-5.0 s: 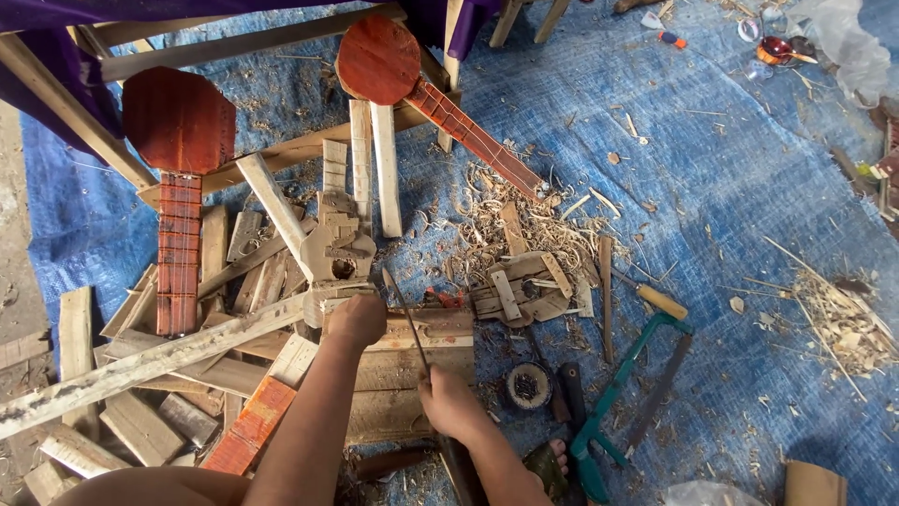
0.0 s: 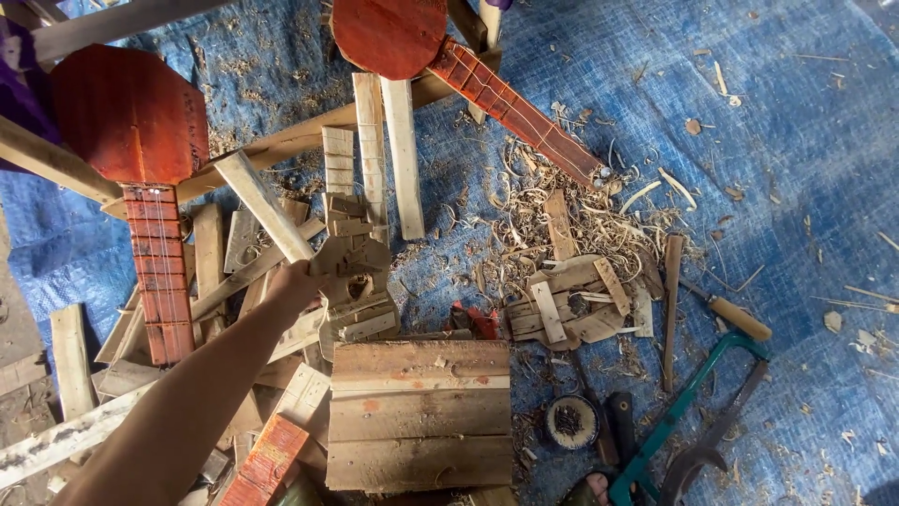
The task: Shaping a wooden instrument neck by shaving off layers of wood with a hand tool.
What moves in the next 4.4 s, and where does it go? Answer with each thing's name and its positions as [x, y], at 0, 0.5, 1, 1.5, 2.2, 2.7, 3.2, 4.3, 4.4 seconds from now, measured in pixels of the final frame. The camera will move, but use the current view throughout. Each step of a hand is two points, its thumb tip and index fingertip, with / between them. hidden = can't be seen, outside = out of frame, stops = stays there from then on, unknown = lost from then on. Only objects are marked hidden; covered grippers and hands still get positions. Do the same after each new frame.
guitar-shaped unpainted wooden body: [353, 278] [342, 256] [425, 403] [351, 470] [334, 446] [344, 470] [349, 496] [371, 443] [371, 453]
left hand: [327, 277]/[317, 274] [312, 248]/[301, 255] [397, 359]/[384, 359] [336, 379]/[356, 375] [307, 384]/[282, 357] [310, 414]/[297, 413] [310, 410]/[328, 412] [334, 489]/[344, 471] [335, 486]/[344, 476]

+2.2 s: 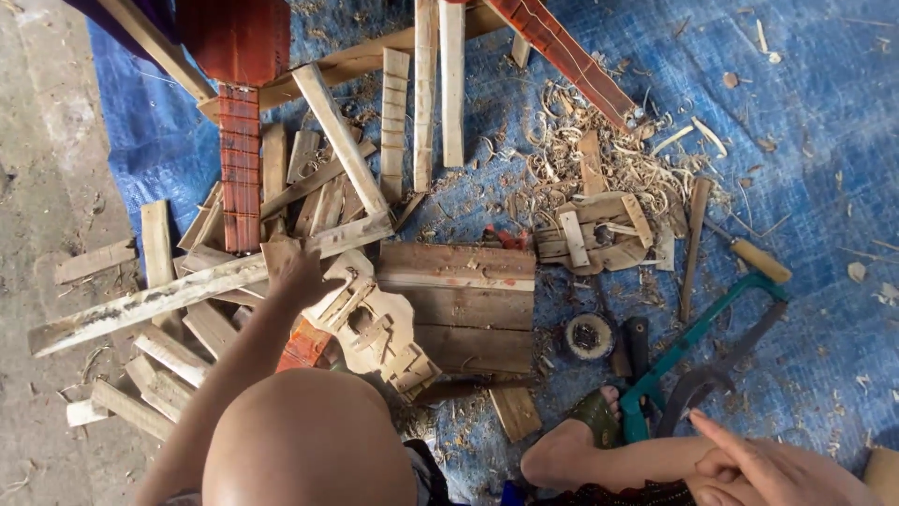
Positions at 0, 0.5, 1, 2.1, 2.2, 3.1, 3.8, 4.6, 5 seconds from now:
guitar-shaped unpainted wooden body: [368, 326] [376, 346] [384, 344] [402, 317] [403, 319] [419, 314] [418, 311] [437, 319] [437, 319]
left hand: [346, 283]/[324, 260] [347, 308]/[335, 311] [351, 287]/[365, 296] [365, 367]/[375, 352] [368, 361]/[375, 352] [363, 317]/[367, 308] [365, 311]/[359, 317] [341, 252]/[343, 223] [380, 235]/[389, 227]
right hand: [707, 490]/[693, 409] [700, 496]/[689, 412] [705, 496]/[694, 414] [716, 492]/[709, 413] [723, 495]/[716, 415] [732, 497]/[737, 422] outside/[695, 498] [550, 484]/[547, 474] [451, 433]/[455, 407]

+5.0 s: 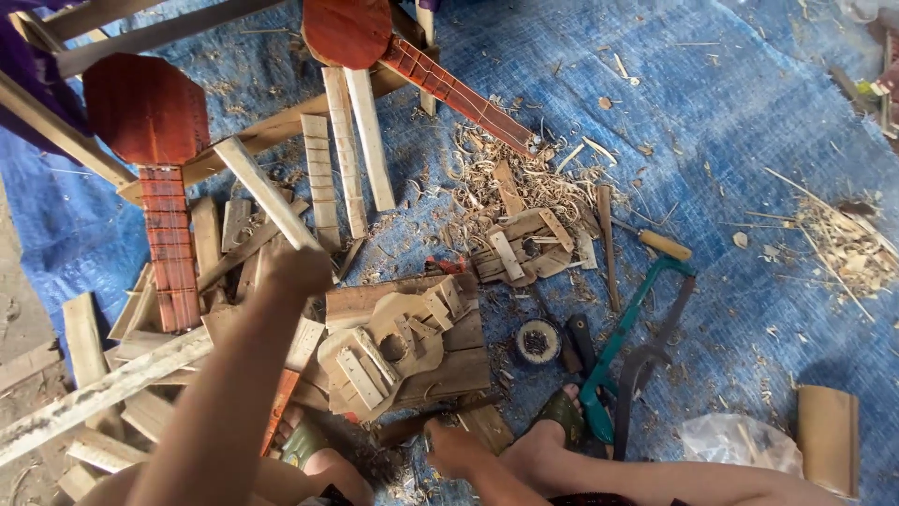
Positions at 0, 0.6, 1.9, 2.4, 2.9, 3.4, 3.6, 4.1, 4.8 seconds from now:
guitar-shaped unpainted wooden body: [391, 347] [392, 337] [378, 290] [376, 298] [373, 287] [390, 287] [390, 287] [401, 286] [399, 289]
machete with curved tip: [624, 396] [624, 396] hidden hidden [877, 329] [469, 345] [470, 348] [469, 342] [466, 339]
left hand: [321, 277]/[330, 269] [416, 337]/[363, 290] [356, 287]/[348, 274] [352, 273]/[346, 276] [348, 271]/[341, 267] [354, 286]/[346, 285] [366, 292]/[350, 285] [387, 290]/[382, 294] [384, 296]/[389, 289]
right hand: [424, 459]/[425, 433] [444, 432]/[449, 428] unknown

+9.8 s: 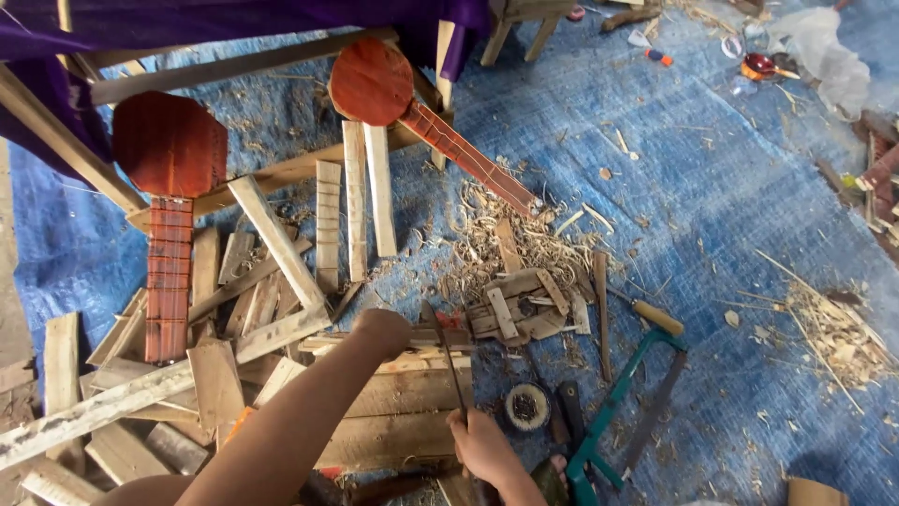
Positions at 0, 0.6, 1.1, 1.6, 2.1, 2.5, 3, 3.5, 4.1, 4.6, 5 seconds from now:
guitar-shaped unpainted wooden body: [396, 342] [398, 341] [399, 344] [400, 337] [420, 347] [406, 348] [408, 344] [409, 339] [405, 341] [408, 338] [410, 334]
machete with curved tip: [458, 394] [456, 397] [452, 401] [458, 394] [462, 389] [476, 378] [465, 377] [466, 373] [465, 379] stops
left hand: [385, 340]/[384, 340] [386, 343]/[385, 343] [382, 343]/[391, 336] [391, 344]/[390, 341] [404, 365]/[397, 373] [402, 361]/[406, 355] [409, 356]/[415, 357] [397, 362]/[408, 358] [401, 355]/[410, 353] [400, 361]/[400, 363] [396, 366]/[397, 362]
right hand: [450, 419]/[442, 422] [447, 418]/[439, 429] [442, 421]/[432, 432] [449, 416]/[451, 443] [453, 410]/[438, 424] [465, 414]/[446, 417] [454, 416]/[437, 420] [451, 413]/[438, 412] [454, 417]/[440, 408] [451, 421]/[442, 406] [449, 422]/[453, 435]

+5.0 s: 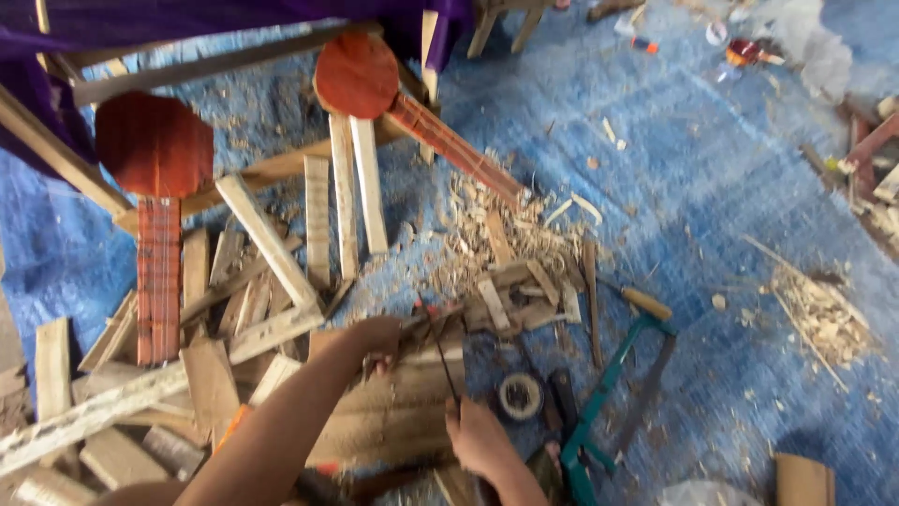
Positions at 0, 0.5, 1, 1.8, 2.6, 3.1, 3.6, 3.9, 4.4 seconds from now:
left hand: [388, 373]/[390, 369] [395, 372]/[400, 361] [386, 368]/[397, 361] [383, 374]/[400, 363] [384, 376]/[436, 354] [390, 368]/[432, 346] [392, 368]/[425, 347] [392, 372]/[406, 357] [392, 371]/[389, 374]

